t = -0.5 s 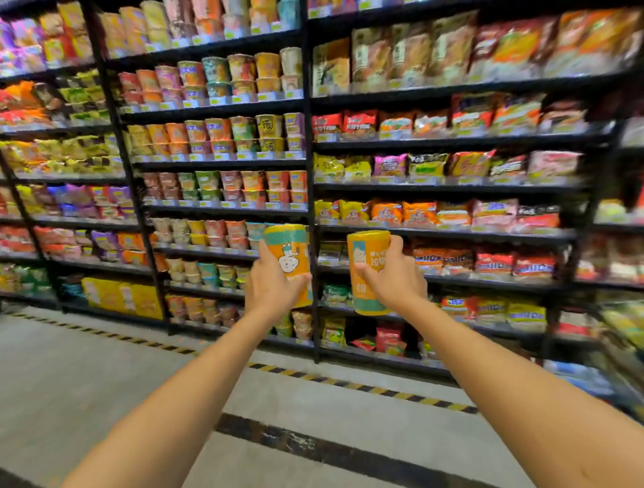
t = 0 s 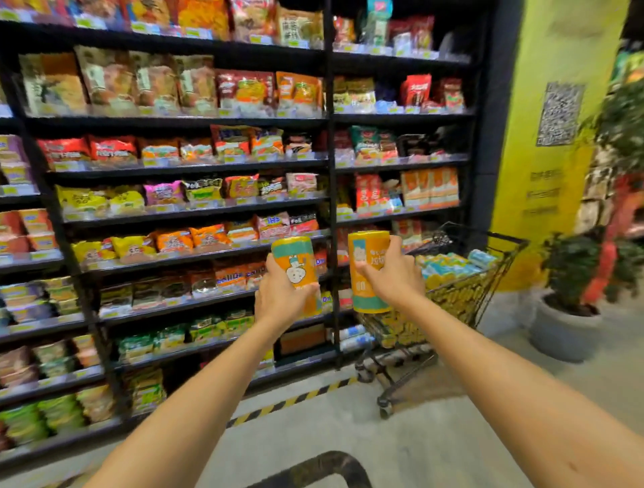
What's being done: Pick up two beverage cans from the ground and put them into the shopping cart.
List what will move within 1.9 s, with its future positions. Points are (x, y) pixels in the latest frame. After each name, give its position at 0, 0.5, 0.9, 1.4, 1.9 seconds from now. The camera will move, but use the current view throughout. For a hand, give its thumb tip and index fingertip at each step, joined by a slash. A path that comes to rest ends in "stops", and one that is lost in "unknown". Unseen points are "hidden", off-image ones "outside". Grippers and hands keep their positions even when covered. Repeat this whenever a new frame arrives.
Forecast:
yellow and teal can: (297, 272) (447, 249) (436, 236) (416, 232) (402, 246)
yellow and teal can: (369, 272) (509, 262) (486, 243) (454, 235) (427, 245)
left hand: (318, 280)/(279, 256) (468, 254)/(431, 237) (449, 238)/(424, 227) (426, 233)/(404, 227) (410, 245)/(390, 242)
right hand: (357, 257)/(387, 242) (499, 248)/(521, 239) (478, 232)/(493, 226) (448, 229)/(457, 226) (422, 240)/(428, 238)

